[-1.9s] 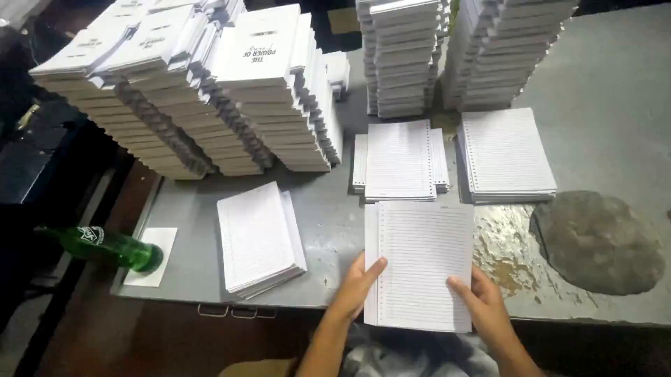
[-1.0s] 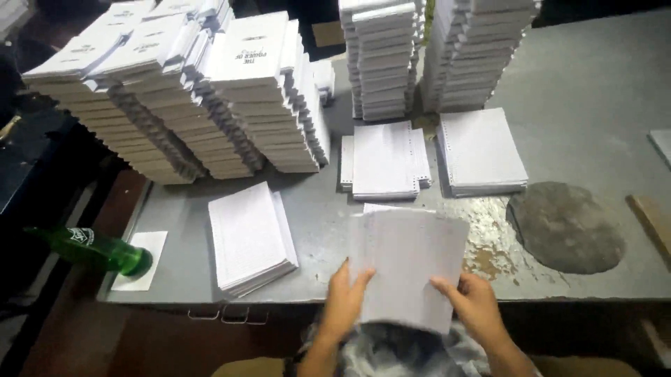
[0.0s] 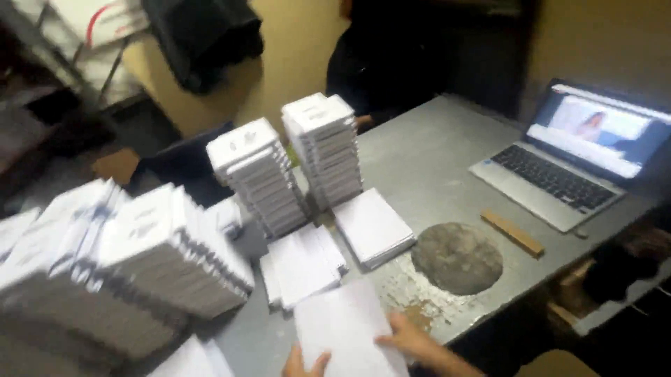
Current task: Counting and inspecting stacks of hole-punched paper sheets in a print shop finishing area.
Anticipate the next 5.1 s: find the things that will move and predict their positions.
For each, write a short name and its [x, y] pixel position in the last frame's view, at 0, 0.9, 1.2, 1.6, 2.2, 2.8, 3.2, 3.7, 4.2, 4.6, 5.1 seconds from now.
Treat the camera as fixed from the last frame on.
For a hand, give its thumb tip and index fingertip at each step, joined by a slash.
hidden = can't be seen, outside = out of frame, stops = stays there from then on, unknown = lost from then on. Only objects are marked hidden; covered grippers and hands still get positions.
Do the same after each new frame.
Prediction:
bundle of lined hole-punched sheets: [346, 333] [348, 337] [349, 341] [347, 340] [333, 342] [334, 342] stops
left hand: [324, 345]/[302, 328] [328, 325]/[335, 317] [324, 327]/[331, 320] [327, 328]/[334, 323] [309, 335]/[325, 324] [322, 334]/[326, 322] [322, 335]/[327, 321] [321, 334]/[327, 321] [320, 333]/[326, 326] [321, 334]/[325, 344] [321, 334]/[318, 333]
right hand: [377, 340]/[372, 327] [368, 332]/[367, 324] [371, 332]/[370, 326] [368, 313]/[358, 322] [330, 361]/[334, 314] [334, 362]/[337, 315] [336, 362]/[338, 316] [336, 362]/[339, 316] [339, 359]/[341, 317] stops

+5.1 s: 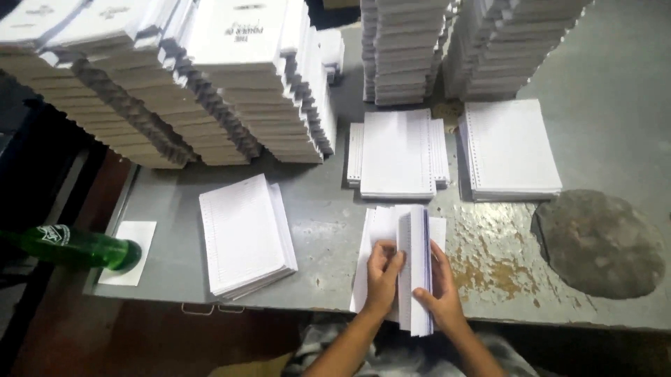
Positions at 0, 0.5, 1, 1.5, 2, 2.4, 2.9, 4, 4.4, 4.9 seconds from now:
left hand: [401, 253]/[396, 248] [408, 257]/[412, 241] [408, 256]/[412, 242] [403, 259]/[413, 242] [409, 258]/[414, 243] [404, 257]/[413, 238] [403, 255]/[397, 227] [403, 256]/[408, 237] stops

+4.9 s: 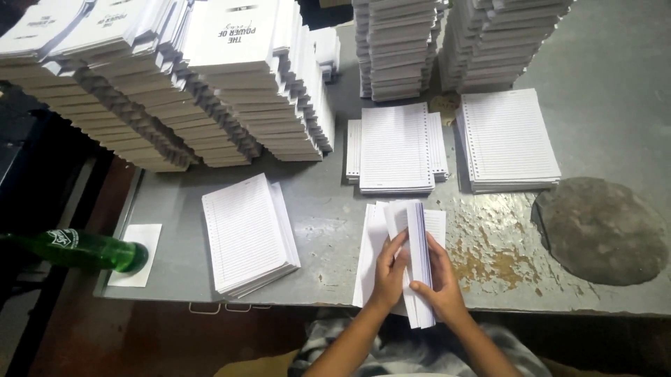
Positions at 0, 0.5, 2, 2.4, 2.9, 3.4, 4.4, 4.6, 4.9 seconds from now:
bundle of lined hole-punched sheets: [415, 263] [416, 264] [416, 264] [414, 264] [415, 264] [414, 265] [414, 252] [408, 267] [499, 270]
left hand: [406, 251]/[410, 228] [406, 247]/[398, 219] [412, 249]/[408, 227] [404, 247]/[397, 220] [412, 248]/[408, 227] [408, 247]/[395, 219] [394, 241]/[384, 219] [383, 243]/[348, 198] [446, 255]/[444, 236]
right hand: [410, 284]/[426, 236] [411, 282]/[427, 236] [410, 283]/[427, 236] [409, 283]/[427, 236] [408, 283]/[427, 236] [417, 277]/[431, 235] [414, 294]/[424, 269] [444, 297]/[439, 282] [554, 301]/[541, 272]

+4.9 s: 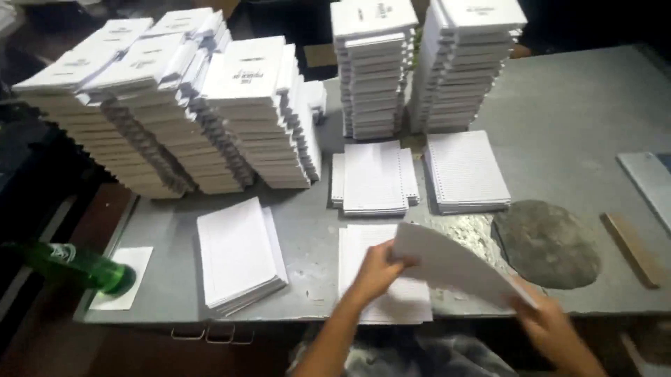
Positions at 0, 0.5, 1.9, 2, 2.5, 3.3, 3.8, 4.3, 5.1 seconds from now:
bundle of lined hole-punched sheets: [459, 267] [496, 277] [397, 174] [378, 161] [367, 169] [366, 170] [368, 176] stops
left hand: [417, 261]/[415, 246] [440, 272]/[453, 248] [352, 241]/[364, 238] [365, 246]/[375, 245] [372, 249]/[382, 250] [372, 250]/[382, 251] [376, 251]/[385, 252] [372, 253]/[382, 255] [359, 255]/[374, 247]
right hand: [510, 301]/[498, 277] [529, 283]/[538, 279] [438, 185]/[444, 194] [417, 167]/[426, 177] [401, 169]/[406, 165] [407, 172]/[414, 163] [441, 274]/[441, 281] [420, 304]/[413, 310] [379, 283]/[384, 258]

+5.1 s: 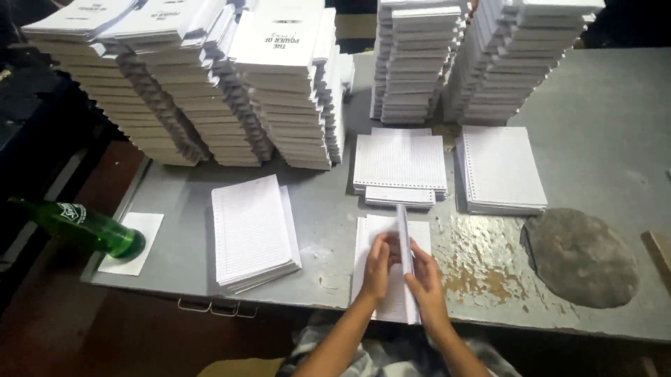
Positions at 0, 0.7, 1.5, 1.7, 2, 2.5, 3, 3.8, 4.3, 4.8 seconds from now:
left hand: [386, 243]/[400, 235] [402, 249]/[399, 232] [399, 248]/[400, 232] [393, 247]/[383, 220] [401, 251]/[401, 231] [397, 248]/[389, 222] [401, 249]/[401, 230] [402, 249]/[399, 226] [403, 250]/[400, 227] [394, 249]/[390, 222]
right hand: [406, 274]/[411, 248] [401, 283]/[414, 251] [397, 285]/[413, 251] stops

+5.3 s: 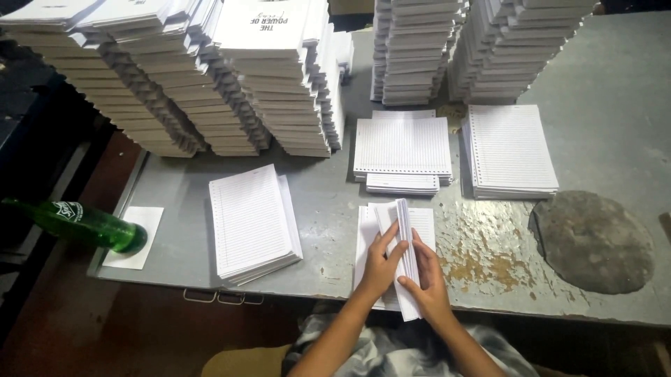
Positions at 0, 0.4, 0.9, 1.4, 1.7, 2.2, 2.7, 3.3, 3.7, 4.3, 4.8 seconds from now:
bundle of lined hole-punched sheets: [404, 260] [401, 260] [403, 259] [402, 260] [402, 259] [401, 258] [402, 259] [400, 258] [407, 256] [446, 273] [550, 287]
left hand: [405, 240]/[400, 218] [403, 241]/[402, 219] [406, 241]/[400, 219] [411, 243]/[403, 219] [410, 242]/[402, 218] [397, 241]/[395, 217] [409, 241]/[402, 219] [399, 241]/[371, 207] [391, 236]/[381, 208] [415, 258]/[383, 207] [481, 263]/[501, 253]
right hand: [398, 277]/[410, 241] [396, 279]/[410, 241] [399, 278]/[411, 241] [396, 280]/[409, 241] [398, 279]/[410, 241] [398, 278]/[410, 240] [400, 278]/[411, 240] [420, 272]/[429, 239] [436, 306]/[432, 260] [494, 302]/[481, 276] [579, 299]/[596, 286]

